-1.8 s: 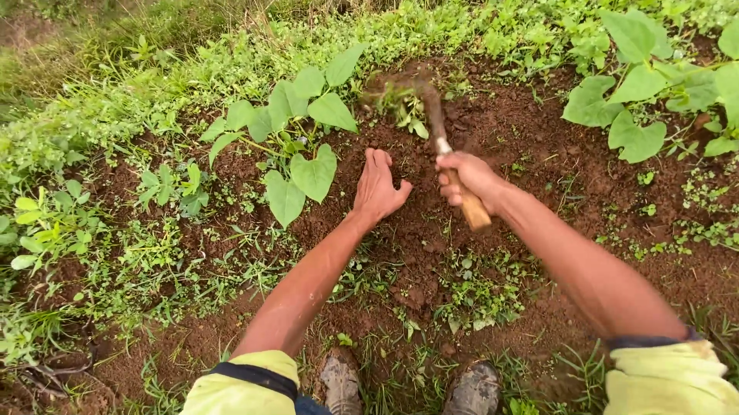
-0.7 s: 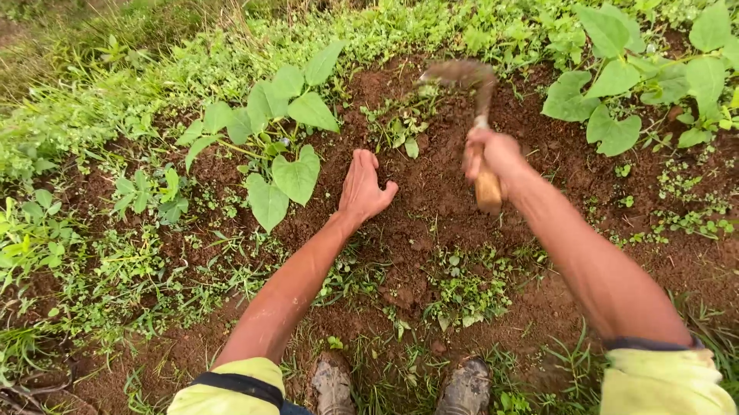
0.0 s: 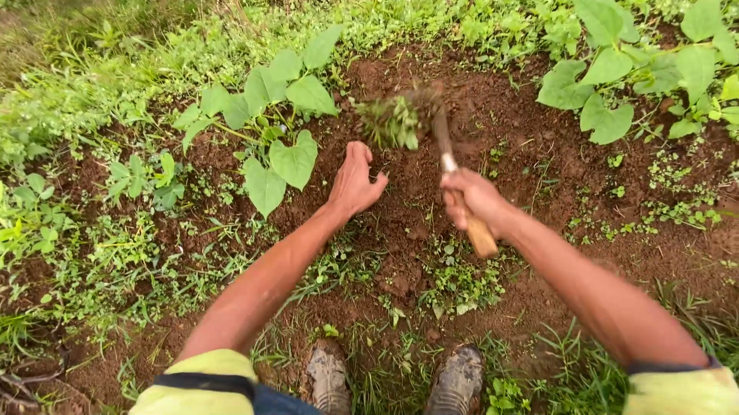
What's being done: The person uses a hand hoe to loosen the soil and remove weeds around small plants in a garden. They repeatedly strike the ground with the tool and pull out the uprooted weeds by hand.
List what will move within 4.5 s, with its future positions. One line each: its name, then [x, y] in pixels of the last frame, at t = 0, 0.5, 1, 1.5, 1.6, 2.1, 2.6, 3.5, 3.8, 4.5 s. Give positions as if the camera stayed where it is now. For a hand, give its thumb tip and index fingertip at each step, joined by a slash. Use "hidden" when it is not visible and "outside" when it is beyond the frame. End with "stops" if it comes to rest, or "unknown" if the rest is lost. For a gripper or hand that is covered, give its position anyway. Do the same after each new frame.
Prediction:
curved hand hoe with wooden handle: [447, 159] [423, 145] [464, 185] [347, 111] [357, 97] [354, 102] [364, 131] [410, 134] [365, 96] [345, 110]
left hand: [379, 182]/[369, 165] [360, 211]/[355, 196] [340, 208]/[332, 194] [343, 201]/[326, 170] stops
right hand: [449, 176]/[444, 183] [425, 163]/[422, 168] [456, 202]/[452, 207] [350, 117]/[346, 127] [351, 113]/[346, 121] [350, 120]/[346, 131] [365, 140]/[365, 150] [417, 142]/[412, 150] [364, 106]/[361, 113] [342, 124]/[340, 134]

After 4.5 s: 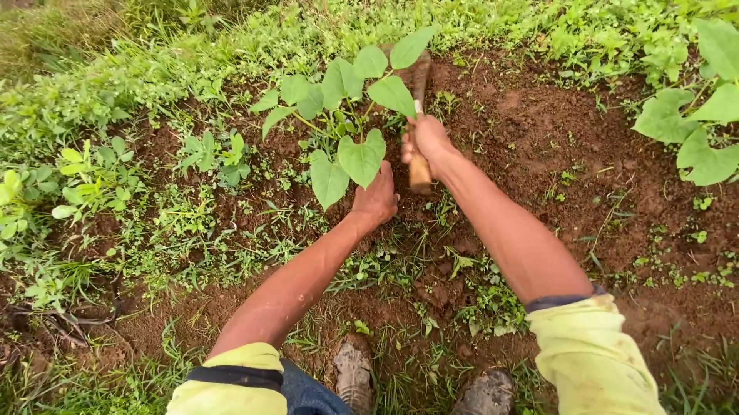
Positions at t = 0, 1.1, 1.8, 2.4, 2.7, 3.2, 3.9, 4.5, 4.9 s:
curved hand hoe with wooden handle: [417, 106] [474, 147] [502, 165] [492, 149] [508, 247] [471, 175] [399, 155] [395, 156] [440, 155]
left hand: [401, 199]/[386, 165] [399, 200]/[392, 178] [400, 198]/[388, 166] [424, 143]/[409, 117] [413, 195]/[423, 189] [337, 201]/[335, 185] [316, 157]/[315, 155] [317, 159]/[316, 155] [356, 139]/[358, 121]
right hand: [411, 121]/[407, 130] [472, 158]/[465, 166] [505, 178]/[496, 183] [490, 164]/[480, 171] [510, 261]/[503, 264] [469, 193]/[461, 201] [402, 167]/[398, 174] [397, 173]/[394, 178] [437, 173]/[432, 178]

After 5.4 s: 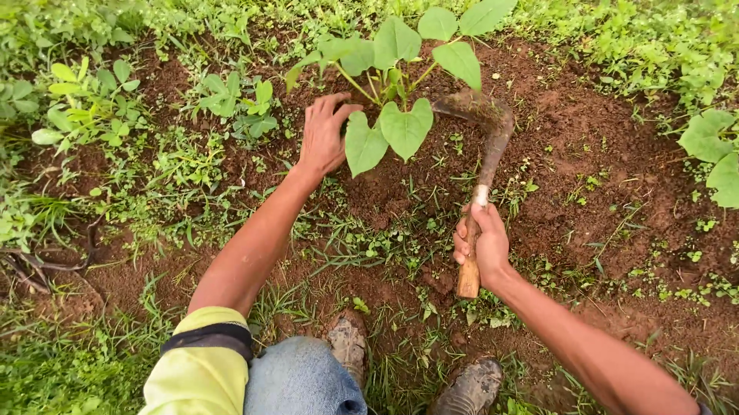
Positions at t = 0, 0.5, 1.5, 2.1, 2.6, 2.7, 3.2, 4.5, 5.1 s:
curved hand hoe with wooden handle: [483, 190] [434, 247] [358, 206] [359, 226] [336, 226] [335, 248] [319, 208] [223, 205] [237, 206]
left hand: [356, 121]/[358, 113] [344, 144]/[347, 138] [280, 224]/[272, 212] [282, 227]/[273, 218] [268, 225]/[259, 218] [252, 222]/[243, 215] [247, 223]/[237, 216] [168, 247]/[155, 245] [181, 241]/[169, 240]
right hand: [477, 207]/[467, 210] [425, 262]/[418, 264] [352, 228]/[348, 228] [362, 246]/[360, 247] [342, 245]/[341, 241] [338, 257]/[339, 252] [308, 227]/[306, 225] [220, 218]/[221, 222] [237, 230]/[239, 233]

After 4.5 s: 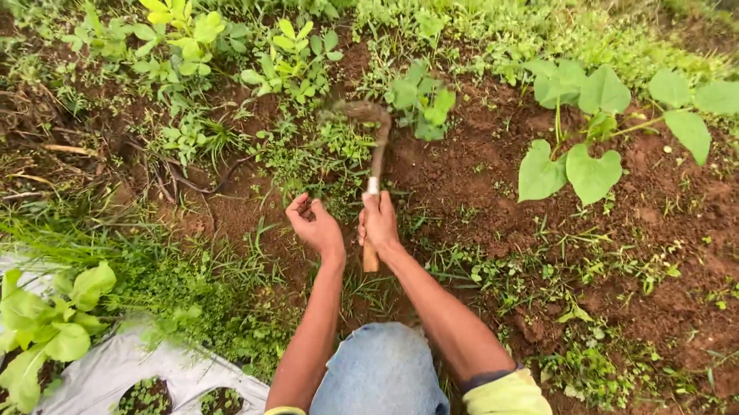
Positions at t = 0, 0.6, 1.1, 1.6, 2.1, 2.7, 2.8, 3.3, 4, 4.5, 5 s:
curved hand hoe with wooden handle: [374, 181] [387, 186] [354, 201] [405, 222] [399, 205] [458, 226] [457, 227] [532, 269] [601, 382] [571, 313] [606, 375]
left hand: [313, 200]/[305, 195] [322, 200]/[314, 195] [313, 201]/[304, 198] [325, 203]/[316, 197] [328, 206]/[320, 202] [348, 212]/[328, 207] [360, 216]/[330, 207] [411, 250]/[404, 238] [465, 255]/[455, 235] [470, 318]/[469, 294] [483, 327]/[483, 301]
right hand: [369, 191]/[366, 195] [381, 208]/[378, 210] [356, 214]/[358, 213] [405, 239]/[406, 239] [398, 225]/[400, 222] [454, 254]/[460, 256] [457, 252]/[463, 254] [538, 298]/[539, 295] [601, 395]/[592, 396] [571, 327]/[568, 325] [607, 394]/[603, 395]

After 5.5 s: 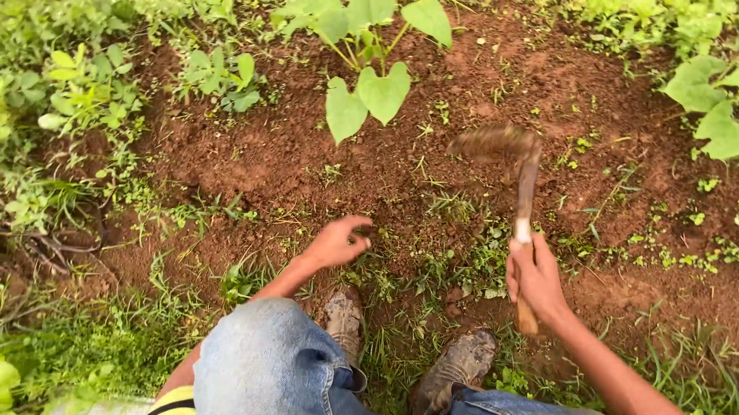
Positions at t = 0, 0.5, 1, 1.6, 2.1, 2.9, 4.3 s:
curved hand hoe with wooden handle: [523, 226] [454, 55] outside [382, 8] [427, 7] [358, 31] [457, 78]
left hand: [369, 242]/[372, 221] [331, 130]/[279, 109] [340, 92]/[279, 91] [351, 112]/[287, 96] [347, 108]/[283, 95] [341, 97]/[281, 97] [335, 92]/[317, 57]
right hand: [517, 242]/[510, 244] [460, 54]/[447, 70] outside/[397, 10] [400, 24]/[392, 36] [432, 49]/[422, 48] [419, 39]/[404, 54] [453, 94]/[442, 103]

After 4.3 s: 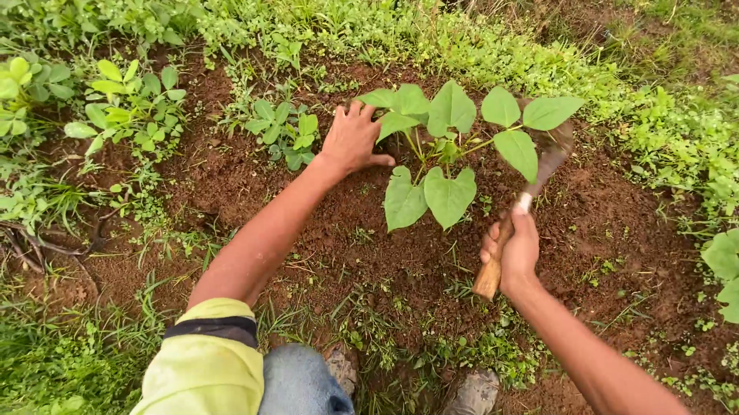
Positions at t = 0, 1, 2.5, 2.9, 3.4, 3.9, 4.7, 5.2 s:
curved hand hoe with wooden handle: [525, 199] [320, 109] [345, 88] [320, 86] [297, 92] [356, 108] [380, 133] [396, 161]
left hand: [390, 162]/[379, 125] [289, 214]/[225, 188] [291, 214]/[233, 191] [290, 212]/[236, 190] [291, 212]/[234, 190] [290, 212]/[236, 190] [242, 140]/[219, 113] [346, 127]/[354, 100]
right hand: [518, 213]/[504, 216] [323, 124]/[320, 136] [339, 102]/[333, 109] [316, 93]/[314, 104] [300, 103]/[303, 113] [355, 126]/[351, 140] [376, 144]/[369, 154] [387, 173]/[381, 189]

